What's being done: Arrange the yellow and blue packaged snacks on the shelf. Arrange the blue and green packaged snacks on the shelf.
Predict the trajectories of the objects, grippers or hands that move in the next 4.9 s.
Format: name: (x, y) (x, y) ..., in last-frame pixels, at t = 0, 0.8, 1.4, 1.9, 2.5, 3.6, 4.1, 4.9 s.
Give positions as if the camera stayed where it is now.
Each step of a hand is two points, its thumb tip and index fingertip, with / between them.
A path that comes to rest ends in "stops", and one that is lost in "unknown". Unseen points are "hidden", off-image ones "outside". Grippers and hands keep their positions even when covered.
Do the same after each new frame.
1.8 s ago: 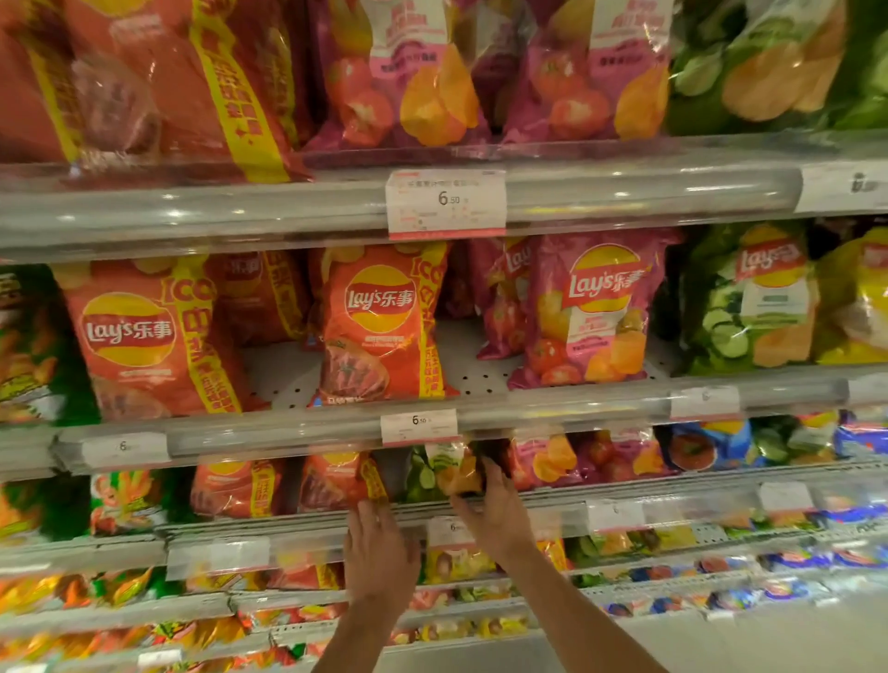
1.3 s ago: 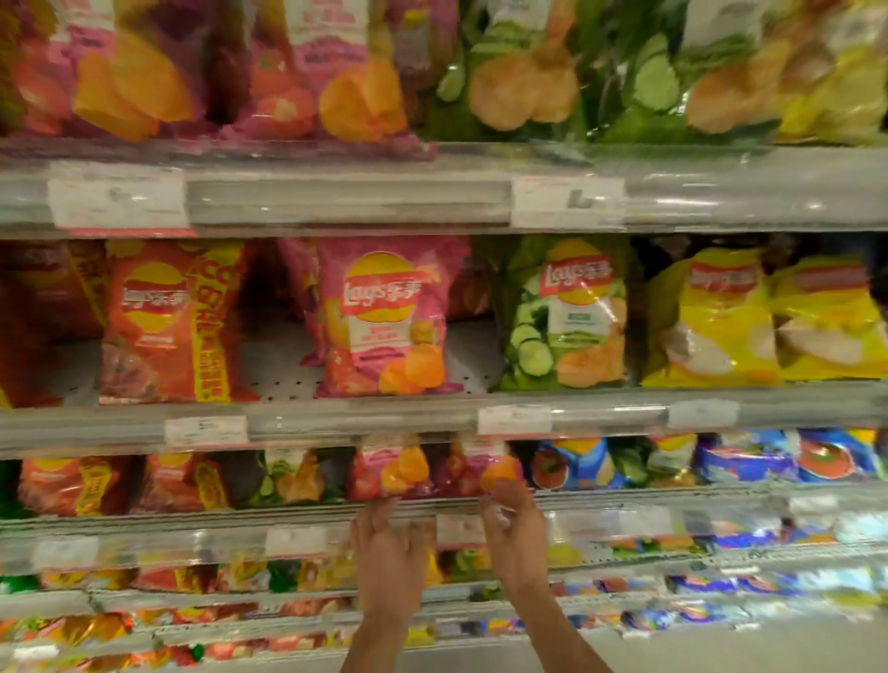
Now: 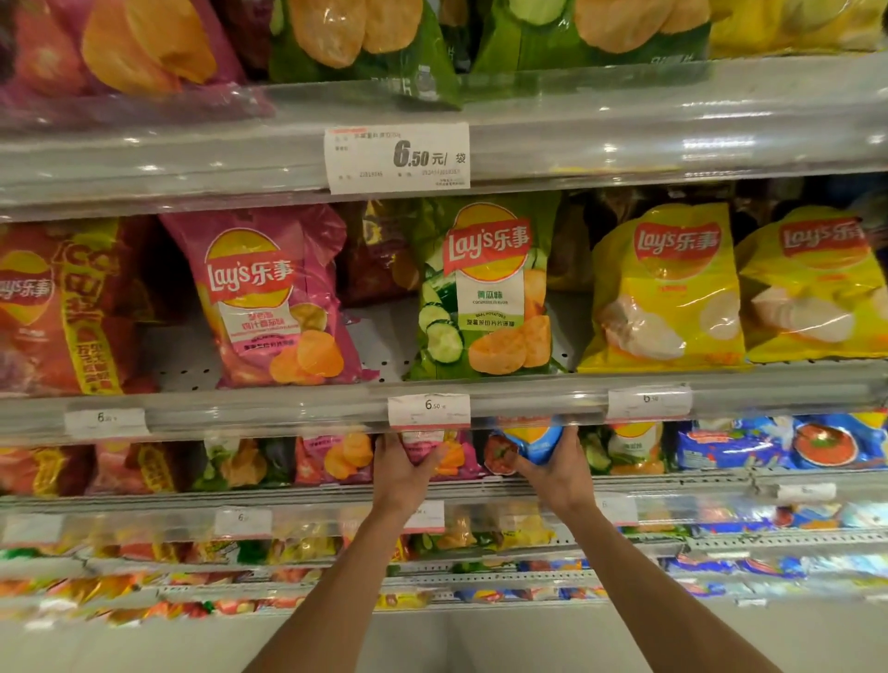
blue Lay's bag: (524, 444) (524, 440) (532, 447) (540, 447) (533, 447) (622, 441) (619, 437) (630, 444)
green cucumber Lay's bag: (624, 448) (624, 448) (624, 448) (622, 445) (617, 442) (757, 475) (751, 484) (535, 453)
left hand: (446, 446)/(407, 424) (439, 455)/(410, 435) (476, 452)/(438, 431) (563, 448)/(499, 418) (548, 438)/(509, 412) (641, 433)/(586, 410) (655, 459)/(596, 421) (458, 496)/(450, 467)
right hand: (509, 458)/(550, 431) (510, 456)/(552, 432) (531, 463)/(568, 425) (611, 457)/(659, 424) (602, 446)/(636, 419) (740, 514)/(786, 470) (732, 533)/(776, 487) (519, 471)/(563, 435)

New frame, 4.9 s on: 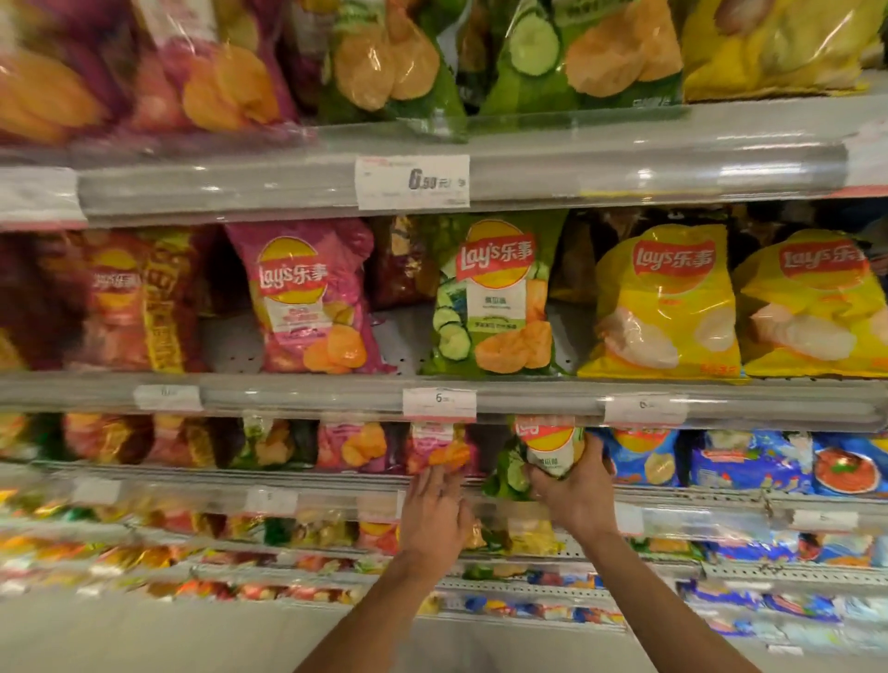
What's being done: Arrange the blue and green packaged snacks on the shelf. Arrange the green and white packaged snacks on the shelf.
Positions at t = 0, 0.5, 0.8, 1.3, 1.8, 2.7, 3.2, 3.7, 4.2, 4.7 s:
green cucumber Lay's bag: (541, 455) (523, 445) (526, 446) (524, 448) (531, 454) stops
blue Lonely God snack bag: (749, 462) (749, 462) (749, 462) (749, 462) (749, 462) (749, 462) (761, 463) (760, 462) (764, 459) (811, 466)
blue Lay's bag: (849, 466) (849, 466) (849, 466) (849, 466) (849, 466) (849, 466) (853, 466) (853, 467) (869, 472) outside
left hand: (466, 491)/(461, 464) (463, 501)/(457, 467) (463, 503)/(457, 468) (470, 500)/(460, 469) (553, 501)/(550, 479) (788, 477)/(713, 447) (796, 459)/(705, 432) (792, 454)/(699, 425) (783, 445)/(712, 434) (845, 458)/(776, 447)
right hand: (524, 471)/(569, 440) (508, 446)/(537, 434) (510, 454)/(554, 431) (509, 458)/(558, 437) (575, 477)/(580, 472) outside (840, 469)/(870, 454) (842, 469)/(870, 450) (862, 473)/(887, 449) outside

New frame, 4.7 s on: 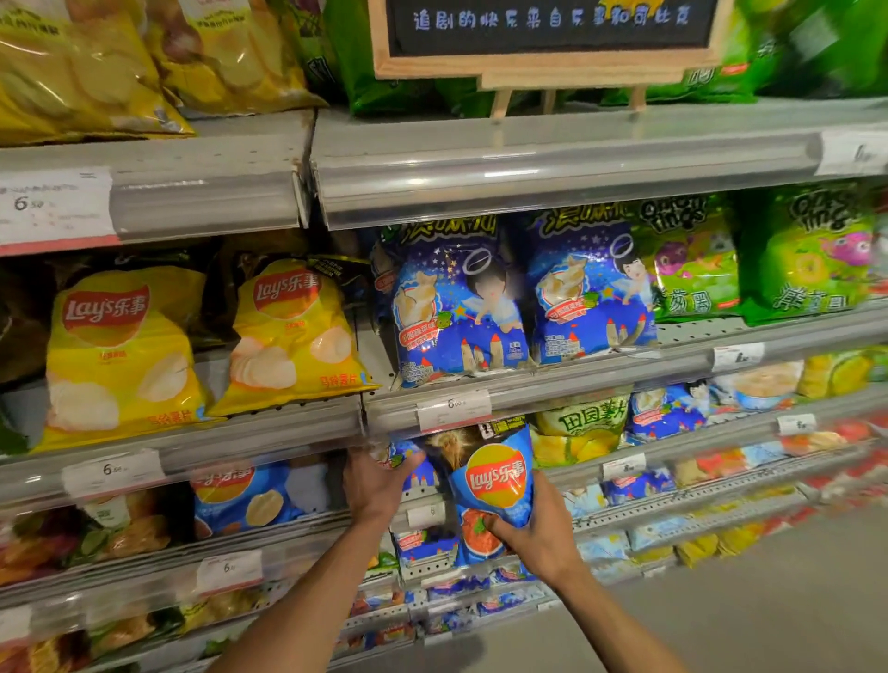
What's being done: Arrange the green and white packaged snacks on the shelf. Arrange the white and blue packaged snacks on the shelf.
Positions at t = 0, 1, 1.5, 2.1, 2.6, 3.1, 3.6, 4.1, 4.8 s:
blue Lonely God snack bag: (408, 466) (468, 444) (475, 453) stops
blue Lay's bag: (493, 486) (524, 523) (377, 506) (348, 474) stops
left hand: (423, 454)/(386, 453) (450, 483)/(431, 455) (290, 557)/(284, 512) (286, 557)/(276, 505) (300, 560)/(282, 509) (339, 542)/(310, 513) (512, 506)/(491, 492) (612, 452)/(586, 439) (598, 427)/(562, 404)
right hand: (480, 518)/(510, 481) (509, 566)/(542, 534) (362, 543)/(402, 499) (337, 477)/(374, 459) (321, 490)/(360, 460) (347, 507)/(377, 469) (592, 472)/(593, 462) (692, 433)/(707, 424) (660, 409)/(671, 389)

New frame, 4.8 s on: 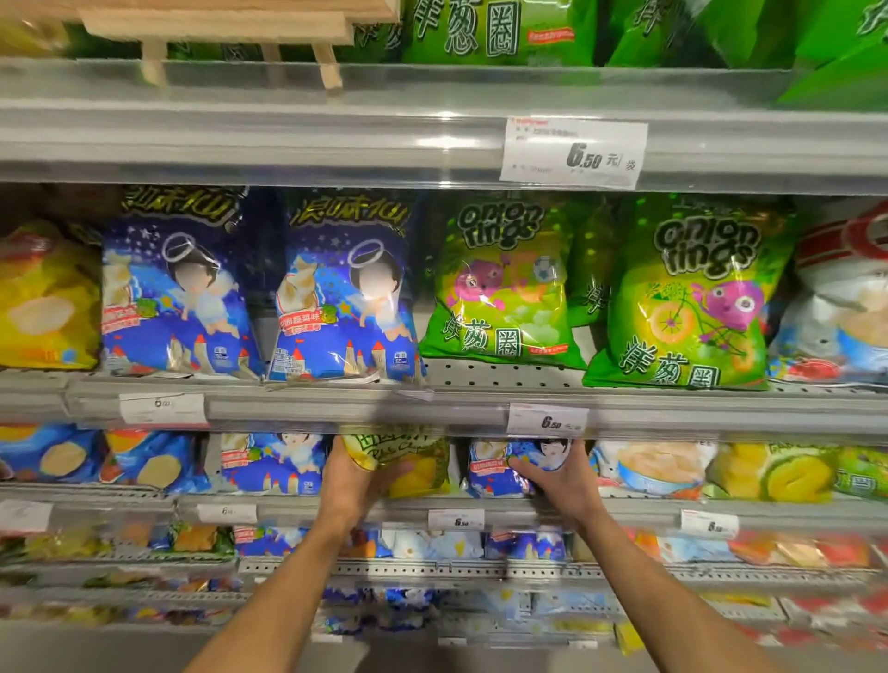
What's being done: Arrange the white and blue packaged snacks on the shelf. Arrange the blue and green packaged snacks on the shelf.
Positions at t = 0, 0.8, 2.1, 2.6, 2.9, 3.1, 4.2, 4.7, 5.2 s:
green and yellow potato chips bag: (400, 463) (399, 462) (538, 464) stops
blue Lonely God snack bag: (516, 466) (537, 471) (691, 540) (534, 531) (436, 517) (423, 487) (389, 463) stops
left hand: (414, 465)/(386, 430) (404, 465)/(371, 450) (544, 473)/(504, 456) (382, 543)/(393, 516) (327, 558)/(337, 504) (325, 566)/(336, 508) (343, 537)/(337, 486) (430, 541)/(416, 520) (606, 538)/(607, 536)
right hand: (510, 462)/(547, 442) (524, 475)/(566, 462) (680, 599)/(706, 564) (522, 589)/(550, 547) (427, 558)/(464, 511) (409, 497)/(449, 465) (382, 478)/(427, 449) (499, 513)/(521, 502) (733, 535)/(749, 531)

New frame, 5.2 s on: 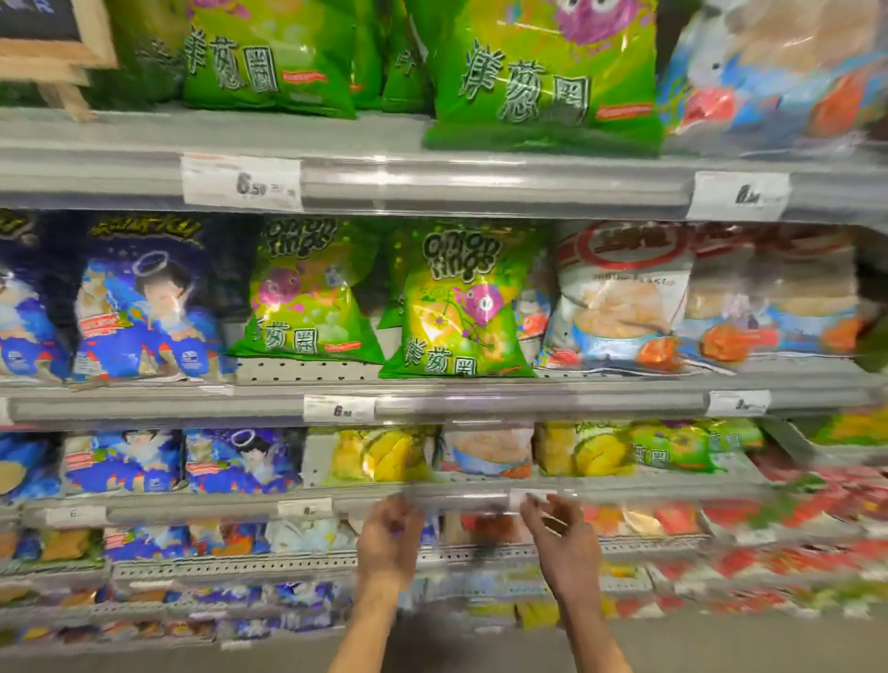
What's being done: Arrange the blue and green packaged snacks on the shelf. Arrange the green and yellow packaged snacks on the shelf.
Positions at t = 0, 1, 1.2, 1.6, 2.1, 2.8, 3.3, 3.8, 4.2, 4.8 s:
white shrimp flakes bag: (486, 451) (493, 449) (491, 448) (489, 446) (510, 446) (591, 443) (583, 446) (590, 445) stops
green and yellow potato chips bag: (584, 450) (587, 449) (584, 448) (584, 446) (642, 460) (743, 497) (708, 498) (514, 500) (486, 458) (474, 453)
left hand: (416, 514)/(412, 512) (515, 458)/(468, 430) (508, 457)/(471, 425) (506, 452)/(471, 434) (525, 451)/(478, 439) (601, 449)/(550, 442) (579, 479)/(562, 446) (409, 529)/(400, 491) (402, 530)/(391, 473) (408, 541)/(392, 476)
right hand: (524, 505)/(542, 502) (581, 451)/(615, 428) (579, 454)/(610, 419) (581, 446)/(611, 423) (637, 469)/(667, 453) (732, 538)/(750, 513) (696, 545)/(715, 514) (518, 541)/(530, 504) (484, 457)/(511, 439) (475, 460)/(495, 440)

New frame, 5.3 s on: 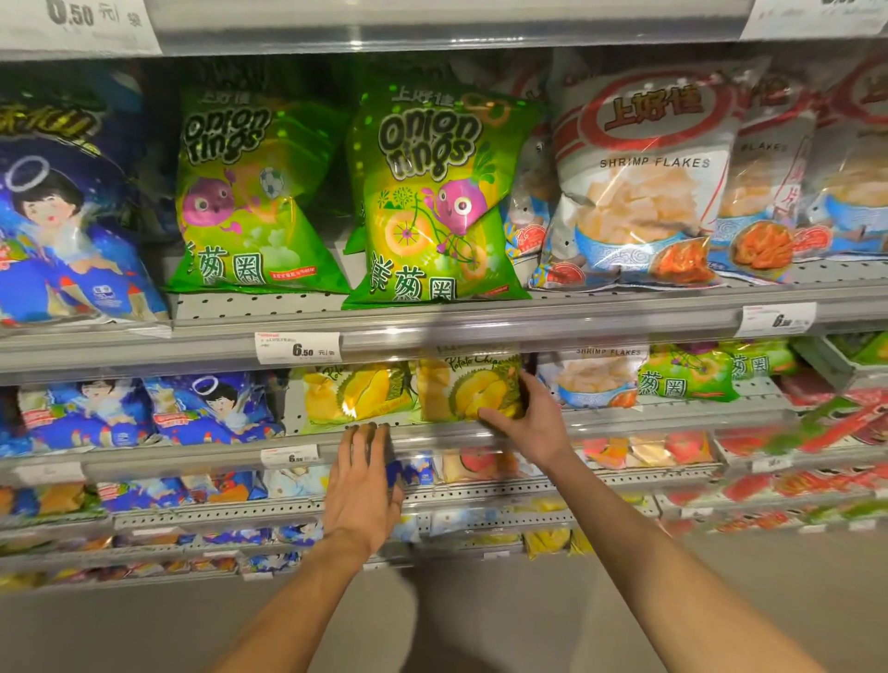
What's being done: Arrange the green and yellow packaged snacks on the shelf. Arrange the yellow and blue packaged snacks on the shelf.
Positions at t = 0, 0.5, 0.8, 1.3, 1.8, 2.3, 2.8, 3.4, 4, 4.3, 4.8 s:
green and yellow potato chips bag: (469, 389) (472, 371) stops
orange tomato snack bag: (475, 465) (475, 465) (475, 465) (475, 465) (479, 455) (486, 456) (520, 451) (552, 454) stops
light blue corn sticks bag: (552, 460) (552, 460) (552, 460) (552, 460) (536, 452) (567, 457) (628, 472) (643, 484) (527, 494) (479, 488) (460, 465)
left hand: (402, 476)/(377, 417) (470, 529)/(449, 510) (473, 538)/(453, 524) (487, 464)/(460, 445) (489, 450)/(462, 460) (488, 453)/(463, 464) (513, 444)/(497, 444) (553, 460)/(535, 451) (442, 506)/(439, 497) (382, 518)/(373, 492) (377, 526)/(373, 494)
right hand: (479, 412)/(508, 375) (568, 505)/(580, 491) (579, 512)/(592, 499) (540, 450)/(565, 461) (525, 445)/(547, 449) (555, 444)/(587, 452) (616, 476)/(638, 462) (626, 510)/(643, 493) (517, 516)/(539, 493) (473, 480)/(500, 455) (461, 449)/(478, 457)

